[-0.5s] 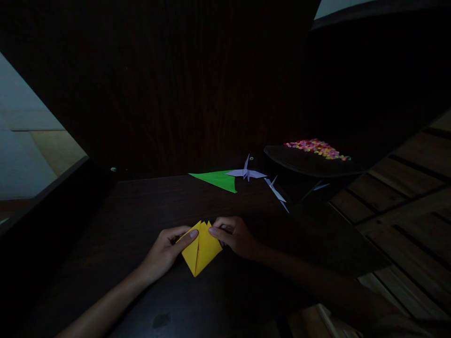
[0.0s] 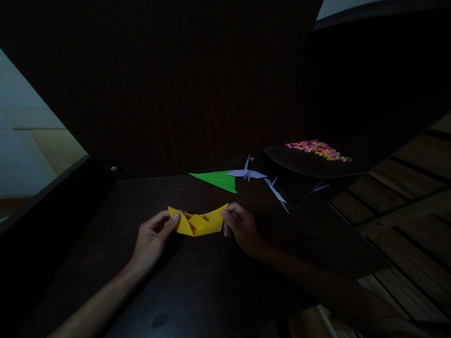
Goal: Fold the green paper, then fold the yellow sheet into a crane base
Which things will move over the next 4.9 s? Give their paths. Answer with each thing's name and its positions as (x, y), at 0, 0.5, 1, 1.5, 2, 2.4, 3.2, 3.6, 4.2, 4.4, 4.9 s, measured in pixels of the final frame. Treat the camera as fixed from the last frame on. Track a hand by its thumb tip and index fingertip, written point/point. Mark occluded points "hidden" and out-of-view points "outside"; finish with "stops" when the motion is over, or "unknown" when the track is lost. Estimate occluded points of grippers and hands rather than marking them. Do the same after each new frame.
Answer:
yellow origami paper: (199, 223) (201, 212) (201, 214) (199, 249) (195, 247) (196, 240) (199, 236) (199, 232) (201, 228) (203, 229) (202, 234)
left hand: (181, 215)/(182, 218) (175, 210)/(172, 213) (180, 214)/(176, 218) (202, 257)/(207, 243) (204, 246)/(198, 252) (201, 239)/(194, 228) (196, 229)/(193, 222) (195, 223)/(188, 212) (200, 227)/(194, 215) (203, 231)/(198, 218) (201, 232)/(202, 219)
right hand: (222, 211)/(224, 218) (230, 202)/(231, 206) (230, 198)/(233, 205) (219, 208)/(222, 212) (205, 229)/(210, 231) (207, 235)/(208, 232) (209, 227)/(211, 222) (212, 228)/(211, 226) (201, 234)/(206, 221) (201, 236)/(206, 221) (211, 235)/(208, 222)

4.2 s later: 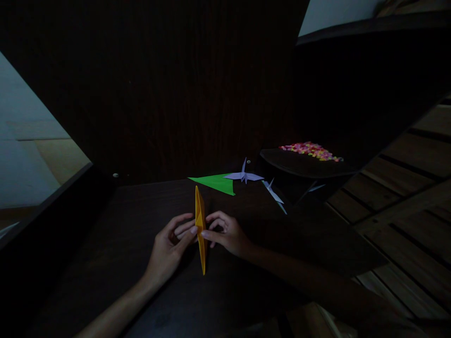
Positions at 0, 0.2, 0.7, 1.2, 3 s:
yellow origami paper: (201, 229) (202, 231) (202, 235) (204, 245) (220, 223)
left hand: (199, 228)/(193, 217) (203, 232)/(198, 220) (200, 233)/(201, 221) (206, 236)/(206, 232) (215, 208)/(217, 216)
right hand: (201, 235)/(205, 223) (201, 237)/(205, 223) (210, 236)/(207, 224) (207, 234)/(213, 234) (222, 210)/(227, 215)

